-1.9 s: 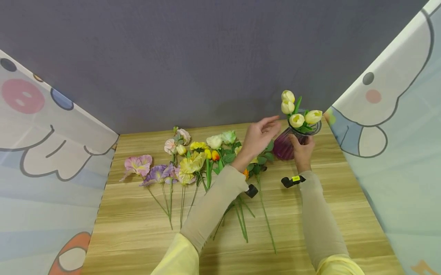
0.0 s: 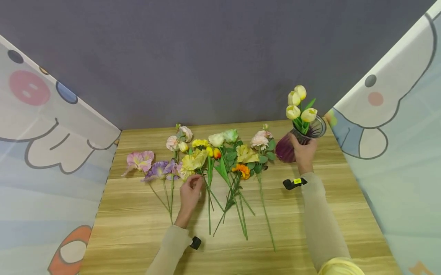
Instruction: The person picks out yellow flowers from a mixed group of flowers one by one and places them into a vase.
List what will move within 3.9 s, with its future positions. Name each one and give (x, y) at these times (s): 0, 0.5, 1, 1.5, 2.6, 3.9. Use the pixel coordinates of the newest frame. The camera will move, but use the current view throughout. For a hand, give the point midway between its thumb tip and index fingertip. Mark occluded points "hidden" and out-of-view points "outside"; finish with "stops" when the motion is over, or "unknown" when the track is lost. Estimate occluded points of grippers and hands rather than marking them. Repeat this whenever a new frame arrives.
yellow iris: (193, 165) (193, 165) (193, 165) (193, 165) (192, 163) (212, 120)
left hand: (199, 179) (198, 180) (201, 179) (202, 180) (202, 179) (232, 128)

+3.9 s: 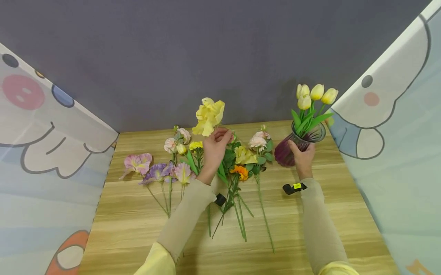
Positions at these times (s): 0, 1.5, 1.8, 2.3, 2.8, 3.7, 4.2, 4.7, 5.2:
yellow iris: (209, 122) (292, 91) (288, 101) (282, 108) stops
left hand: (230, 131) (298, 108) (297, 118) (291, 128) (273, 149) (246, 167) (228, 170) (222, 172) (220, 173)

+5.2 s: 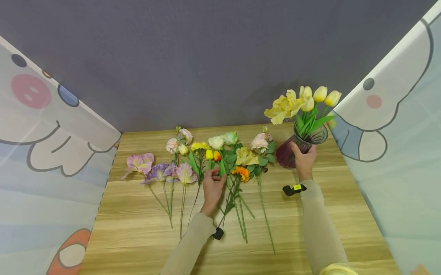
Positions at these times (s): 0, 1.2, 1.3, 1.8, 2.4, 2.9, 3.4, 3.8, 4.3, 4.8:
orange-yellow tulip: (220, 164) (219, 167) (218, 166) (218, 159) (219, 144) (220, 128) (230, 107) (248, 104) (275, 109) (290, 117)
left hand: (222, 174) (220, 174) (219, 173) (216, 163) (218, 148) (221, 130) (229, 107) (247, 102) (275, 108) (287, 118)

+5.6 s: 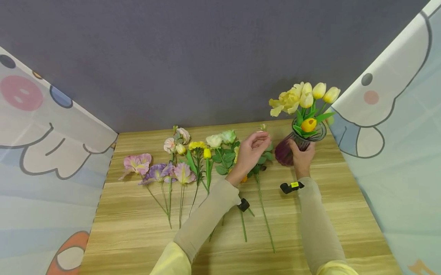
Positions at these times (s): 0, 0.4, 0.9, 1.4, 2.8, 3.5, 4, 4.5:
orange marigold: (244, 180) (244, 180) (244, 180) (244, 180) (244, 180) (232, 188) (229, 181) (225, 155)
left hand: (272, 137) (261, 147) (248, 159) (239, 175) (231, 191) (231, 191) (230, 181) (225, 156)

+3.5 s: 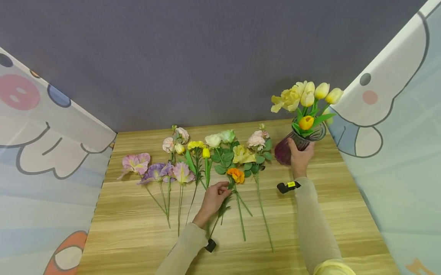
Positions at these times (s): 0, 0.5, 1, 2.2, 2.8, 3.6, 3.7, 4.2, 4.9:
orange marigold: (231, 187) (228, 181) (225, 154) (253, 96) (278, 100) (286, 97) (287, 101) (287, 110) (293, 112)
left hand: (230, 190) (229, 181) (224, 155) (256, 95) (277, 103) (287, 103) (287, 107) (292, 125) (285, 147)

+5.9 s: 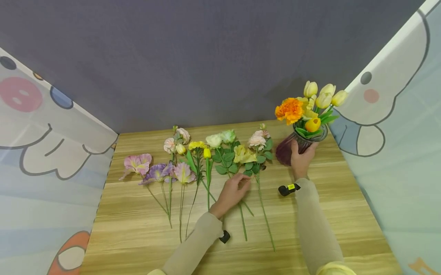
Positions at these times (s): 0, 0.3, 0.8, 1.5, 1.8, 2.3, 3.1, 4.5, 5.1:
white rose: (225, 162) (225, 162) (225, 162) (225, 162) (225, 162) (224, 165) (226, 165) (224, 152) (222, 122)
left hand: (251, 183) (241, 183) (239, 185) (230, 181) (227, 176) (224, 177) (225, 176) (226, 155) (231, 124)

